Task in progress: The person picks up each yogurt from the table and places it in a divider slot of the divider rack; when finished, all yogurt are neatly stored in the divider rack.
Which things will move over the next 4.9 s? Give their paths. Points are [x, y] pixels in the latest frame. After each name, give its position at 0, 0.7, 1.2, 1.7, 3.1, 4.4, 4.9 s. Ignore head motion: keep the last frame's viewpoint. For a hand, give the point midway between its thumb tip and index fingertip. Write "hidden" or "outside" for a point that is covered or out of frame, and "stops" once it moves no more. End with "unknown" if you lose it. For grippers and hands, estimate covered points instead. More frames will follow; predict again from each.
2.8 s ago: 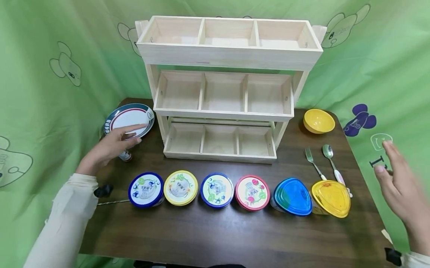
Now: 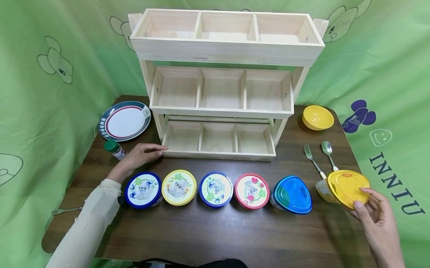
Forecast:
yogurt cup with yellow triangular lid: [346, 188] [370, 157] [337, 144] [309, 136] [284, 90] [274, 91] [274, 91]
right hand: [364, 197] [387, 164] [353, 155] [328, 148] [299, 95] [335, 96] [371, 120]

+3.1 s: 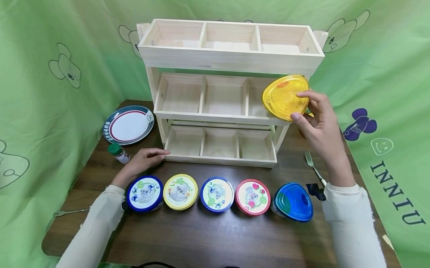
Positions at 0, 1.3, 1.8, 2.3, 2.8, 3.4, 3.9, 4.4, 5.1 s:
yogurt cup with yellow triangular lid: [286, 98] [277, 98] stops
yogurt cup with blue triangular lid: [293, 203] [293, 203] [293, 203] [293, 203] [293, 203] [293, 203] [293, 203] [291, 200] [314, 193]
right hand: [300, 102] [335, 104] [371, 127] [378, 162] [345, 189] [327, 199] [307, 203] [305, 205] [332, 198]

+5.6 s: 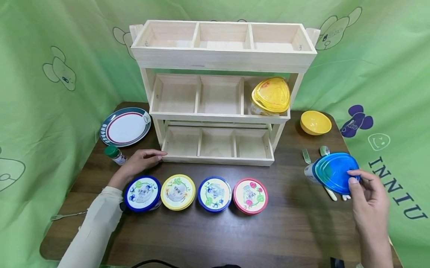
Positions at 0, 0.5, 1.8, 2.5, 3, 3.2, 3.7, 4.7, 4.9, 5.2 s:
yogurt cup with blue triangular lid: [335, 173] [346, 146] [250, 130] [228, 110] [222, 93] [221, 92] [219, 94] [213, 96] stops
right hand: [356, 176] [370, 148] [267, 131] [243, 112] [236, 96] [234, 92] [228, 91] [287, 94] [314, 104] [333, 121]

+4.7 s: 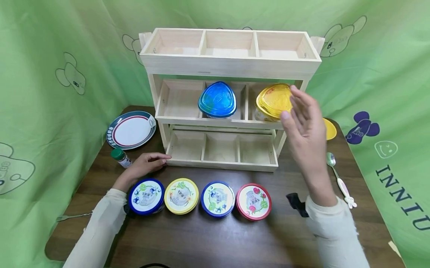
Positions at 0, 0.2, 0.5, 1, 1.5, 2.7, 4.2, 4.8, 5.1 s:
round yogurt cup with red-rimmed lid: [254, 202] [254, 202] [254, 202] [254, 202] [254, 202] [265, 195] [289, 145] [246, 147] [229, 143]
right hand: [291, 100] [318, 110] [338, 127] [319, 162] [276, 189] [276, 195] [304, 142] [259, 146] [241, 142]

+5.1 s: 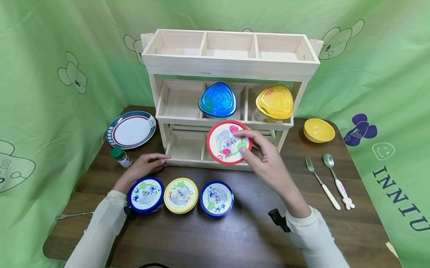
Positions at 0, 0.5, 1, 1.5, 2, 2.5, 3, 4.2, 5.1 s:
round yogurt cup with red-rimmed lid: [229, 142] [206, 130] [190, 122] [174, 115] [169, 104] [166, 92] [169, 95] [175, 99] [175, 99]
right hand: [241, 142] [217, 129] [201, 121] [185, 113] [179, 103] [174, 91] [176, 94] [232, 122] [256, 185]

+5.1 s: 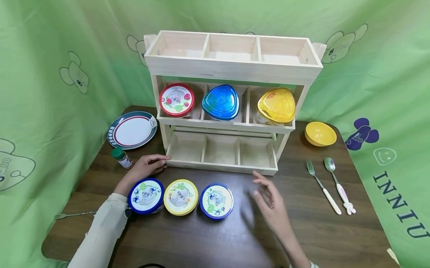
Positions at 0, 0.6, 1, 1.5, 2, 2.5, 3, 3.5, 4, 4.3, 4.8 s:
round yogurt cup with blue-rimmed lid: [217, 201] [217, 201] [217, 201] [215, 204] [252, 204] [293, 191] [287, 177] [269, 169] [264, 158] [263, 155] [263, 152]
right hand: [257, 187] [229, 198] [224, 200] [224, 203] [262, 203] [305, 191] [300, 177] [282, 169] [276, 159] [276, 155] [275, 153]

